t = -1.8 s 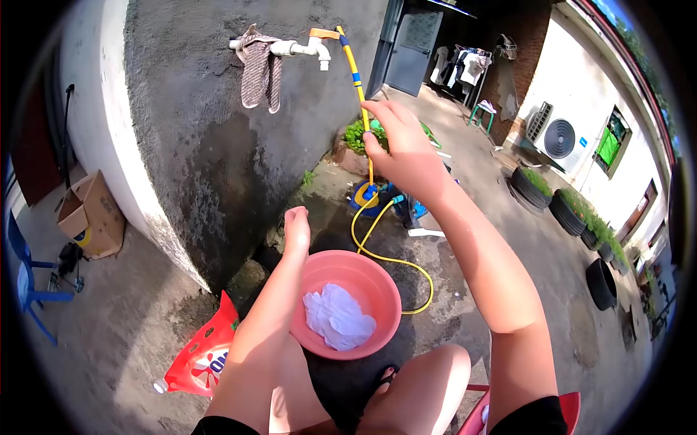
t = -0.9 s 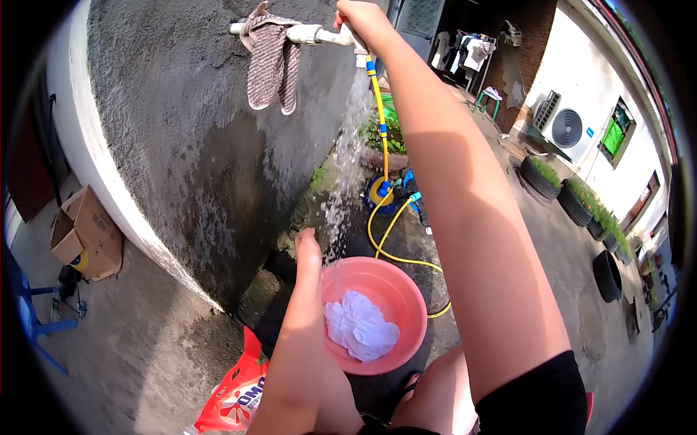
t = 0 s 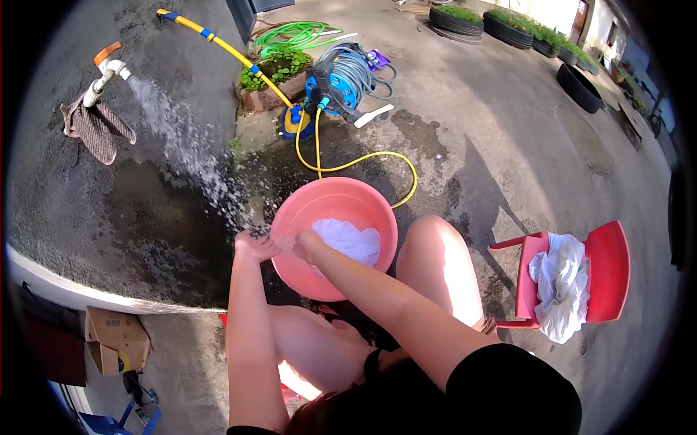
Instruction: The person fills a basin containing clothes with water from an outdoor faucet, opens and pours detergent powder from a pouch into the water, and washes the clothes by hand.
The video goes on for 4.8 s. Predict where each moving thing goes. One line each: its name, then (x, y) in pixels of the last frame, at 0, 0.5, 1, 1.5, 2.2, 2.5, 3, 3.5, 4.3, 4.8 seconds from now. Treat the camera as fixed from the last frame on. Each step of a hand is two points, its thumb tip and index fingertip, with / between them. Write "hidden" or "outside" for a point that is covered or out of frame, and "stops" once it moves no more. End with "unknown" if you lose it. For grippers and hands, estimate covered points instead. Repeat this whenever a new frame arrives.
pink plastic basin: (334, 239) (334, 239) (334, 239) (329, 243) (324, 227) (321, 233) (320, 244) stops
left hand: (247, 230)/(269, 237) (237, 242)/(256, 250) (238, 246)/(256, 252) (261, 242)/(257, 250) (328, 240)/(314, 248) (326, 245)/(315, 253) (279, 280)/(270, 288) (285, 257)/(281, 257) (231, 237)/(251, 244) (237, 233)/(260, 242)
right hand: (295, 234)/(291, 235) (365, 260)/(373, 255) (366, 266)/(378, 264) (374, 330)/(373, 327) (329, 305)/(323, 303) (329, 318)/(323, 316) (345, 310)/(349, 309) (313, 234)/(315, 229) (293, 201)/(295, 207) (296, 199)/(298, 210)

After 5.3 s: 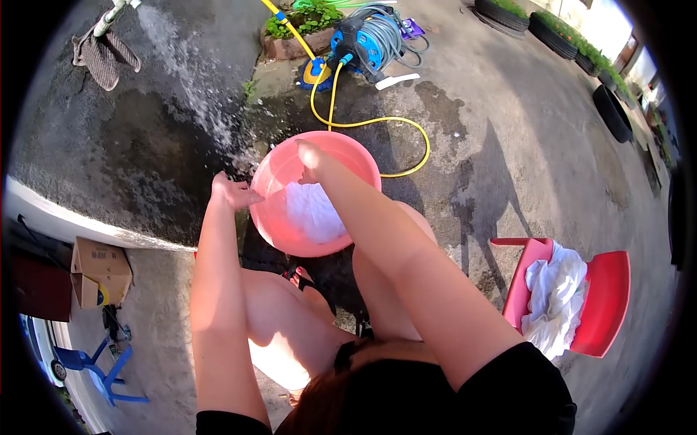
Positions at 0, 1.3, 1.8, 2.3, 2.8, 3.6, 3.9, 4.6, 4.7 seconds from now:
left hand: (224, 172)/(247, 186) (215, 172)/(237, 184) (211, 167)/(229, 182) (248, 190)/(247, 195) (233, 207)/(233, 210) unknown

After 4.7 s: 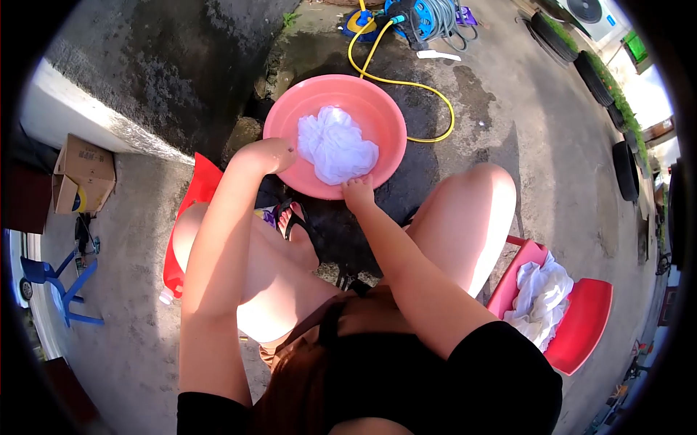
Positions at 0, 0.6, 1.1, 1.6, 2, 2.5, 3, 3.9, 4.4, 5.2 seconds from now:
pink plastic basin: (335, 137) (353, 183) stops
white garment: (337, 145) (337, 145) (351, 188) (348, 177) (360, 167) (364, 180) (353, 188) (356, 183) (355, 160) (342, 176)
left hand: (295, 157)/(288, 157) (320, 199)/(320, 200) (326, 204)/(322, 206) (316, 181)/(324, 192) (328, 157)/(346, 151) (354, 157)/(368, 154) (327, 165)/(344, 163) (335, 163)/(342, 168) (301, 144)/(312, 155) (316, 143)/(312, 155)
right hand: (345, 193)/(347, 189) (348, 252)/(353, 248) (351, 214)/(350, 197) (363, 167)/(364, 168) (398, 143)/(399, 142) (409, 150)/(392, 139) (383, 162)/(365, 156) (372, 148)/(362, 151) (402, 142)/(398, 143) (381, 138)/(369, 140)

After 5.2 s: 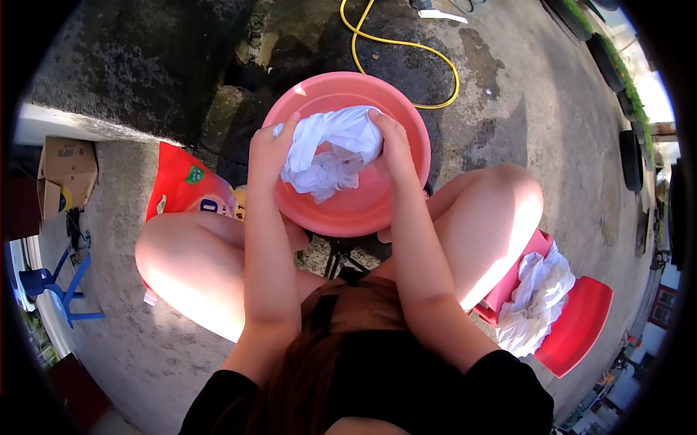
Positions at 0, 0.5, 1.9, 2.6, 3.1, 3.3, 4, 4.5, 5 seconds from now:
white garment: (330, 150) (356, 147) (334, 152) (330, 155) (336, 158) (341, 159) (358, 6) (345, 182) (324, 167)
left hand: (294, 118)/(291, 131) (354, 138)/(353, 144) (309, 122)/(320, 123) (341, 180)/(337, 190) (303, 160)/(299, 153) (301, 141)/(304, 137) unknown
right hand: (373, 112)/(359, 114) (369, 113)/(359, 114) (372, 122)/(366, 128) (349, 139)/(343, 129) (353, 137)/(353, 116) (361, 129)/(365, 116) unknown

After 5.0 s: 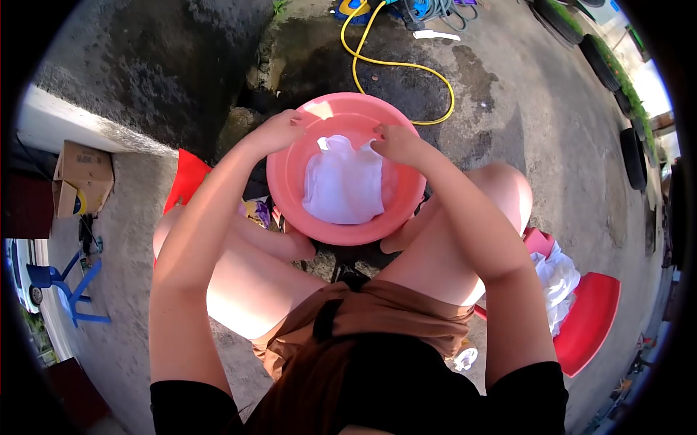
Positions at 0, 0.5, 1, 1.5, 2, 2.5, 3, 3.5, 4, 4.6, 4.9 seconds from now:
red OMO detergent pouch: (190, 185) (190, 185) (169, 236) (161, 242) (118, 273) (127, 275) (128, 271) (130, 271) (127, 269) (140, 268) (137, 269)
small white screw cap: (159, 292) (159, 292) hidden hidden hidden hidden hidden hidden hidden (169, 216) (165, 212)
left hand: (303, 128)/(301, 121) (170, 186)/(159, 173) (166, 224)/(170, 229) (150, 219)/(150, 239) (101, 256)/(105, 256) (117, 259)/(121, 251) (115, 250)/(118, 242) (112, 266)/(124, 259) (125, 254)/(122, 254) (160, 232)/(156, 228) (160, 234)/(155, 229)
right hand: (373, 145)/(376, 132) (356, 144)/(351, 134) (307, 149)/(303, 144) (266, 130)/(259, 127) (109, 232)/(113, 227) (159, 222)/(176, 231) (153, 216)/(163, 212) (153, 220)/(162, 207) (155, 215)/(163, 204) (157, 217)/(167, 212) (155, 225)/(159, 212)

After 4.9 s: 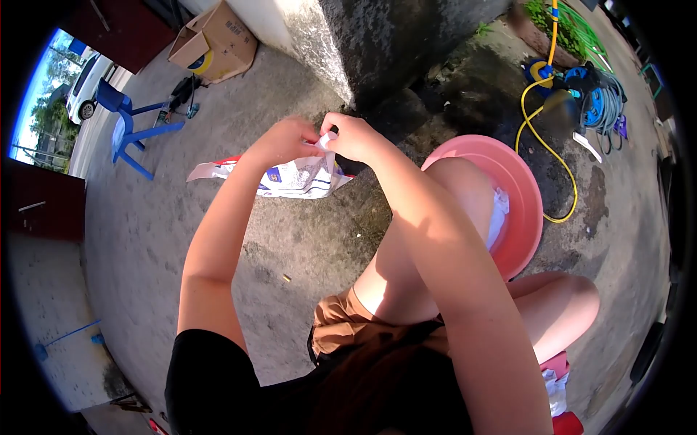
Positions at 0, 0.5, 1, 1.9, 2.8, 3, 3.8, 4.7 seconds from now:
red OMO detergent pouch: (288, 174) (289, 174) (291, 175) (292, 176) (291, 181) (292, 181) (288, 178) (347, 122)
small white screw cap: (329, 137) (331, 137) (332, 137) (337, 133) hidden hidden (244, 178) (301, 63)
left hand: (318, 155)/(314, 145) (318, 155)/(315, 146) (320, 157)/(315, 146) (319, 155)/(315, 144) (317, 161)/(302, 150) (318, 166)/(302, 151) (260, 173)/(254, 174) (355, 84)/(332, 90)
right hand: (321, 143)/(330, 134) (323, 143)/(330, 135) (323, 145)/(327, 137) (340, 138)/(336, 127) (326, 165)/(328, 147) (331, 162)/(327, 148) (337, 158)/(326, 147) (464, 77)/(463, 81)

